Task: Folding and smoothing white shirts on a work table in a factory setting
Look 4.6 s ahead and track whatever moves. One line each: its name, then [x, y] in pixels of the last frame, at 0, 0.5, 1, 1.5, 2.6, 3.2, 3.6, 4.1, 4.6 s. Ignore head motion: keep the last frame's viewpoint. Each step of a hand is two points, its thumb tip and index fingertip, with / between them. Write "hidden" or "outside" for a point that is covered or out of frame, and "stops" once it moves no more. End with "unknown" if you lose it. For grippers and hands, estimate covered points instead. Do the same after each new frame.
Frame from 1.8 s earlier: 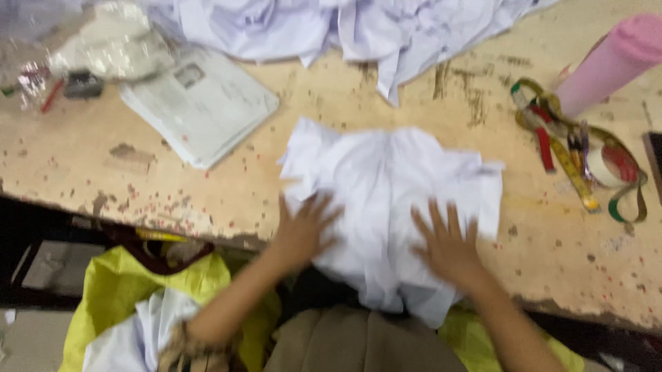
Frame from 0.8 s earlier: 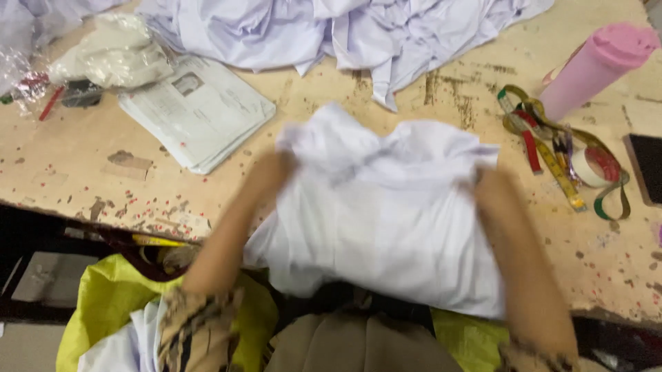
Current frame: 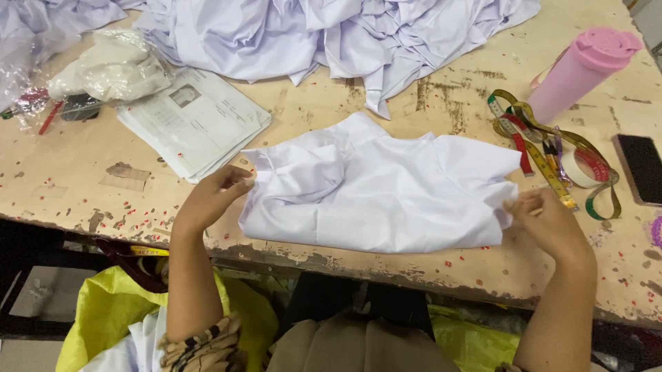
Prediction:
white short-sleeved shirt: [378, 191] [380, 197] [356, 186] [328, 190] [192, 116] stops
white short-sleeved shirt: hidden hidden hidden hidden [410, 125] [393, 152] [400, 250] [394, 222] [372, 193]
bunch of crumpled white shirts: [388, 41] [388, 41] [388, 41] [388, 41] [388, 41] [425, 14] [380, 119] [388, 31] [393, 14]
left hand: [250, 182]/[251, 181] [308, 211]/[294, 176] [344, 223]/[346, 194] [351, 271]/[369, 207] [343, 135]/[331, 117] [308, 122]/[326, 121] [337, 177]/[340, 163] [361, 234]/[377, 209] [355, 293]/[363, 284]
right hand: [505, 198]/[520, 203] [449, 211]/[493, 174] [366, 177]/[371, 134] [368, 225]/[366, 219] [375, 199]/[376, 200] [366, 233]/[370, 235] [403, 180]/[414, 123] outside outside

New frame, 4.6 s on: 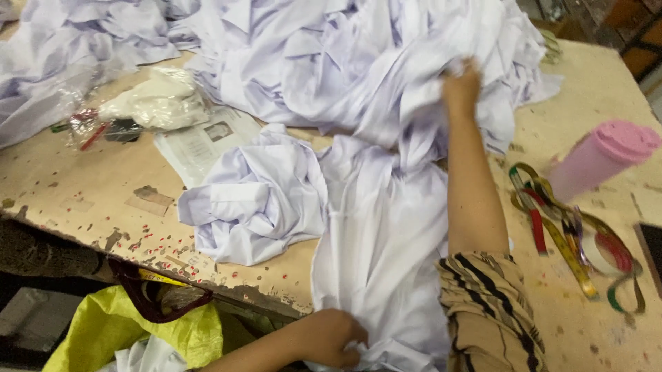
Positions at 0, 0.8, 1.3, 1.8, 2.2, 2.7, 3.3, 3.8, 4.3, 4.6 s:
white short-sleeved shirt: [383, 253] [368, 273] [366, 327] [389, 328] [375, 305] [389, 320] [380, 317] [378, 311] [376, 316] [390, 266]
bunch of crumpled white shirts: [419, 88] [416, 125] stops
left hand: [355, 358]/[364, 348] [330, 196]/[341, 171] [374, 295]/[387, 218] [317, 316]/[314, 279] [325, 275]/[326, 238] [331, 295]/[344, 270] [292, 278]/[288, 234] [338, 295]/[334, 257] [273, 259]/[269, 252] [275, 189]/[258, 181]
right hand: [446, 72]/[458, 59] [385, 270]/[388, 251] [385, 271]/[379, 270] [509, 290]/[495, 274] [411, 292]/[415, 253] [427, 323]/[424, 286] [446, 318]/[442, 287] [438, 305]/[443, 274] [468, 311]/[471, 299] [537, 220]/[540, 221]

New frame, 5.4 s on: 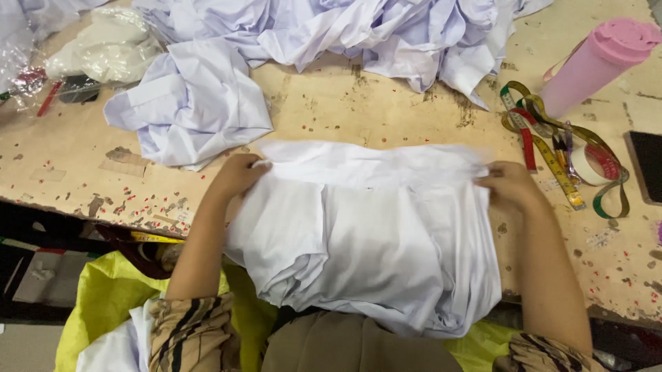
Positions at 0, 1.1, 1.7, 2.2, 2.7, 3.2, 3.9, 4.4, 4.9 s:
white short-sleeved shirt: [367, 232] [296, 201] [344, 241] [353, 252] [343, 262] [383, 228] [375, 214] [370, 215] [364, 215]
left hand: [265, 167]/[264, 169] [292, 131]/[295, 133] [337, 181]/[338, 176] [353, 267]/[365, 270] [356, 210]/[356, 202] [277, 230]/[271, 214] [304, 210]/[317, 211] [292, 222]/[284, 202] [257, 181]/[256, 173]
right hand: [474, 185]/[478, 175] [380, 196]/[378, 147] [380, 233]/[391, 193] [400, 198]/[404, 171] [377, 233]/[382, 161] [476, 115]/[480, 111] [471, 134]/[475, 133] stops

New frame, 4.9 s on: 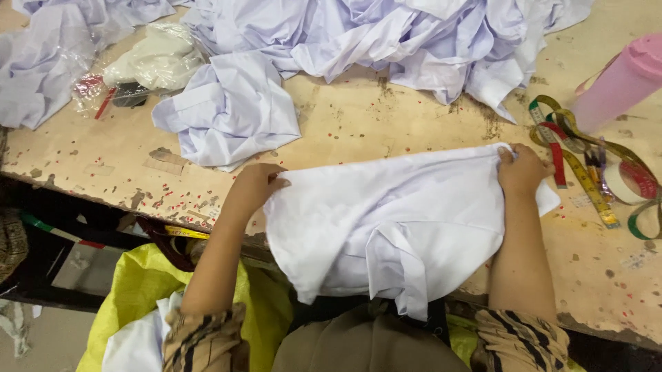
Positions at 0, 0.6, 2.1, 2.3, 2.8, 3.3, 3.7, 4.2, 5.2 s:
white short-sleeved shirt: [388, 222] [389, 218] [362, 195] [395, 201] [383, 195] [372, 218] [372, 223] [407, 216] [391, 186]
left hand: [287, 183]/[287, 176] [256, 168]/[257, 156] [263, 206]/[256, 194] [360, 295]/[375, 290] [266, 260]/[281, 236] [381, 197]/[368, 201] [405, 201]/[407, 206] [276, 145]/[272, 128] [268, 99]/[260, 87]
right hand: [503, 145]/[508, 148] [535, 141]/[540, 139] [415, 85]/[414, 81] [458, 90]/[457, 93] [430, 88]/[437, 30] [417, 189]/[403, 177] [440, 231]/[432, 211] [545, 149]/[542, 150] [572, 113]/[578, 104]

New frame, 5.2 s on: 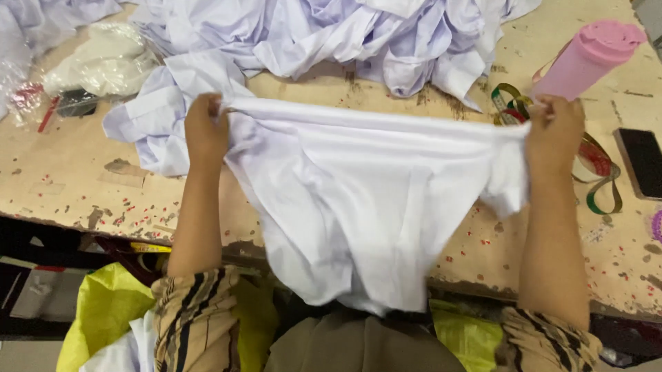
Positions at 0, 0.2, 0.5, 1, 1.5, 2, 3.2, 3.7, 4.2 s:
white short-sleeved shirt: [362, 191] [361, 197] [368, 171] [365, 184] [369, 212] [399, 207] [371, 216] [370, 215] [380, 219]
left hand: [228, 110]/[218, 98] [274, 155]/[249, 132] [289, 168]/[283, 137] [261, 237]/[257, 227] [262, 218]/[254, 191] [321, 245]/[323, 217] [329, 307]/[359, 299] [306, 196]/[304, 182] [302, 253]/[311, 249]
right hand: [527, 110]/[532, 100] [456, 170]/[472, 145] [432, 162]/[444, 136] [452, 264]/[444, 242] [422, 194]/[427, 196] [394, 206]/[383, 191] [426, 254]/[418, 223] [439, 202]/[429, 190] [344, 251]/[343, 247]

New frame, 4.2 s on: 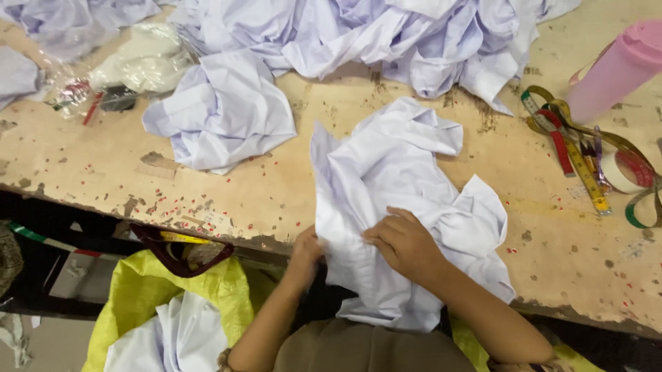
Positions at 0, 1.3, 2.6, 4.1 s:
white short-sleeved shirt: [403, 212] [399, 224] [402, 233] [379, 228]
left hand: [323, 242]/[332, 238] [349, 230]/[346, 210] [325, 250]/[300, 241] [301, 178]/[302, 170]
right hand: [366, 241]/[366, 238] [385, 219]/[381, 219] [376, 239]/[378, 237] [492, 177]/[491, 163]

